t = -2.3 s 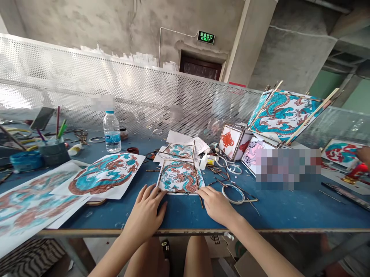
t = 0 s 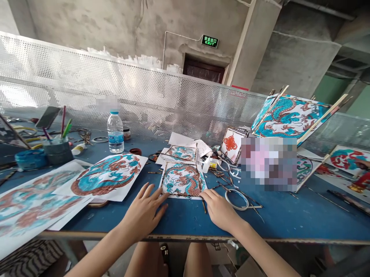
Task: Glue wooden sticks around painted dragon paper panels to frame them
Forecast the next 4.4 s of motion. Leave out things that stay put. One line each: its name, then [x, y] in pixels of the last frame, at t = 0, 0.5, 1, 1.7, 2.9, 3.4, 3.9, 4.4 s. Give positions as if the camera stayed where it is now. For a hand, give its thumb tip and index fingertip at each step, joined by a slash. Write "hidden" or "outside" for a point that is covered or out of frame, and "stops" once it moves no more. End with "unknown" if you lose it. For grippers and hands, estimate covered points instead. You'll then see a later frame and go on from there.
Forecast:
left hand: [166, 204]/[171, 194] [159, 199]/[167, 188] [159, 200]/[165, 190] [158, 193]/[162, 177] [157, 194]/[168, 174] [164, 166]/[162, 164] [168, 173]/[160, 174] [168, 153]/[176, 156]
right hand: [209, 202]/[198, 196] [209, 202]/[198, 195] [210, 203]/[198, 196] [208, 198]/[199, 198] [208, 193]/[210, 191] [207, 167]/[209, 165] [204, 165]/[211, 159] [208, 167]/[214, 161]

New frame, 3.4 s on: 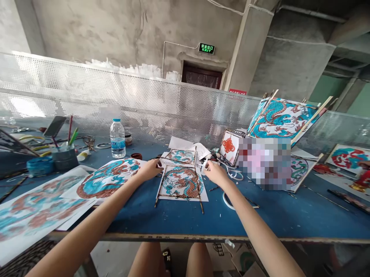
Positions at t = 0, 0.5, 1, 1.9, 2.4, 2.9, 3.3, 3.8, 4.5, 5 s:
stick-framed dragon panel: [181, 183] [181, 184] [181, 184] [181, 183] [181, 183] [181, 183] [181, 183] [181, 183] [182, 181] [184, 172]
left hand: [163, 170]/[162, 168] [168, 176]/[160, 178] [166, 157]/[174, 160] [162, 154]/[177, 158] [162, 155]/[175, 159] [163, 157]/[176, 161] [163, 157]/[177, 159] [167, 162]/[172, 159] [167, 176]/[165, 162] [167, 169]/[167, 155]
right hand: [205, 170]/[207, 168] [202, 168]/[209, 162] [206, 169]/[212, 164] [207, 170]/[213, 163] [207, 170]/[212, 164] [207, 170]/[212, 164] [207, 170]/[212, 164] [207, 173]/[216, 162] [203, 179]/[205, 181] [200, 168]/[201, 174]

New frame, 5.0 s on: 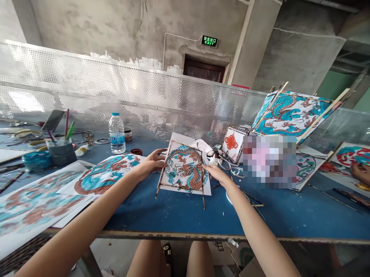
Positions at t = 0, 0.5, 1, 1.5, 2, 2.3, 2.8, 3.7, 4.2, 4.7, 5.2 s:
stick-framed dragon panel: [185, 168] [188, 151] [187, 152] [188, 150] [187, 151] [187, 151] [189, 148] [187, 157] [185, 161] [185, 176] [187, 215]
left hand: [168, 165]/[168, 150] [166, 155]/[170, 152] [170, 170]/[169, 164] [171, 171]/[172, 163] [169, 170]/[168, 163] [169, 170]/[167, 162] [170, 168]/[171, 161] [166, 159]/[167, 160] [166, 156]/[167, 156] [164, 152]/[173, 158] [173, 166]/[176, 173]
right hand: [202, 165]/[203, 170] [202, 166]/[200, 164] [201, 170]/[200, 164] [202, 168]/[202, 161] [202, 169]/[202, 162] [201, 170]/[204, 161] [202, 168]/[202, 161] [205, 162]/[202, 155] [206, 161]/[202, 156] [209, 159]/[208, 155] [200, 173]/[200, 169]

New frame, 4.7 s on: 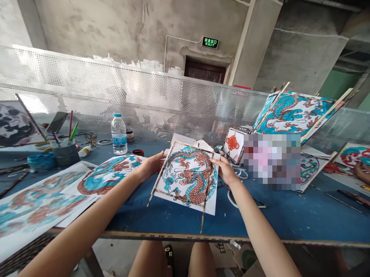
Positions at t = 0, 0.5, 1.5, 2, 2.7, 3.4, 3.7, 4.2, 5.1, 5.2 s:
stick-framed dragon panel: [187, 176] [189, 216] [182, 222] [181, 223] [180, 223] [175, 230] [178, 222] [183, 208] [183, 193] [183, 192]
left hand: [166, 153]/[174, 158] [174, 166]/[178, 174] [175, 183]/[175, 185] [176, 184]/[175, 186] [178, 181]/[178, 184] [178, 182]/[179, 186] [176, 183]/[175, 186] [173, 175]/[172, 178] [168, 162]/[167, 159] [168, 160]/[166, 158]
right hand: [211, 159]/[209, 156] [202, 174]/[201, 170] [195, 179]/[196, 174] [194, 179]/[194, 175] [193, 180]/[194, 175] [188, 184]/[190, 178] [191, 178]/[194, 173] [197, 172]/[200, 169] [203, 167]/[205, 166] [202, 167]/[205, 166]

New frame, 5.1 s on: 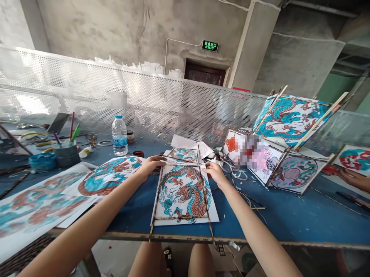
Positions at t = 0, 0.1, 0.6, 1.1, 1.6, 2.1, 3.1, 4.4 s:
stick-framed dragon panel: [183, 194] [183, 193] [182, 191] [180, 190] [181, 190] [180, 188] [180, 178] [189, 155]
left hand: [168, 163]/[167, 160] [168, 161]/[166, 159] [169, 163]/[163, 158] [166, 170]/[165, 166] [169, 176]/[169, 170] [168, 174]/[169, 167] [169, 162]/[168, 150] [155, 166]/[157, 152]
right hand: [203, 168]/[205, 167] [202, 168]/[205, 167] [212, 161]/[214, 158] [211, 166]/[219, 156] [217, 161]/[227, 152] [218, 161]/[226, 153] [199, 172]/[204, 172] [202, 168]/[201, 166]

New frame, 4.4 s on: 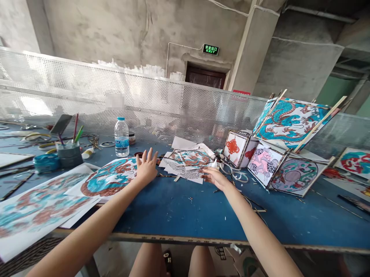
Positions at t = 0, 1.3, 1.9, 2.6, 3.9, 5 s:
paper with round dragon painting: [112, 178] [188, 176] [191, 174] [187, 180] [187, 181] [180, 200]
large faded dragon painting sheet: [45, 204] [45, 204] [45, 204] [45, 204] [49, 185] [54, 186]
left hand: [156, 167]/[158, 154] [182, 179]/[186, 160] [174, 168]/[171, 167] [144, 191]/[141, 179] [127, 181]/[121, 161] [182, 170]/[184, 166]
right hand: [203, 170]/[202, 168] [202, 172]/[202, 169] [210, 160]/[205, 163] [207, 168]/[207, 167] [206, 175]/[205, 171] [197, 179]/[192, 169]

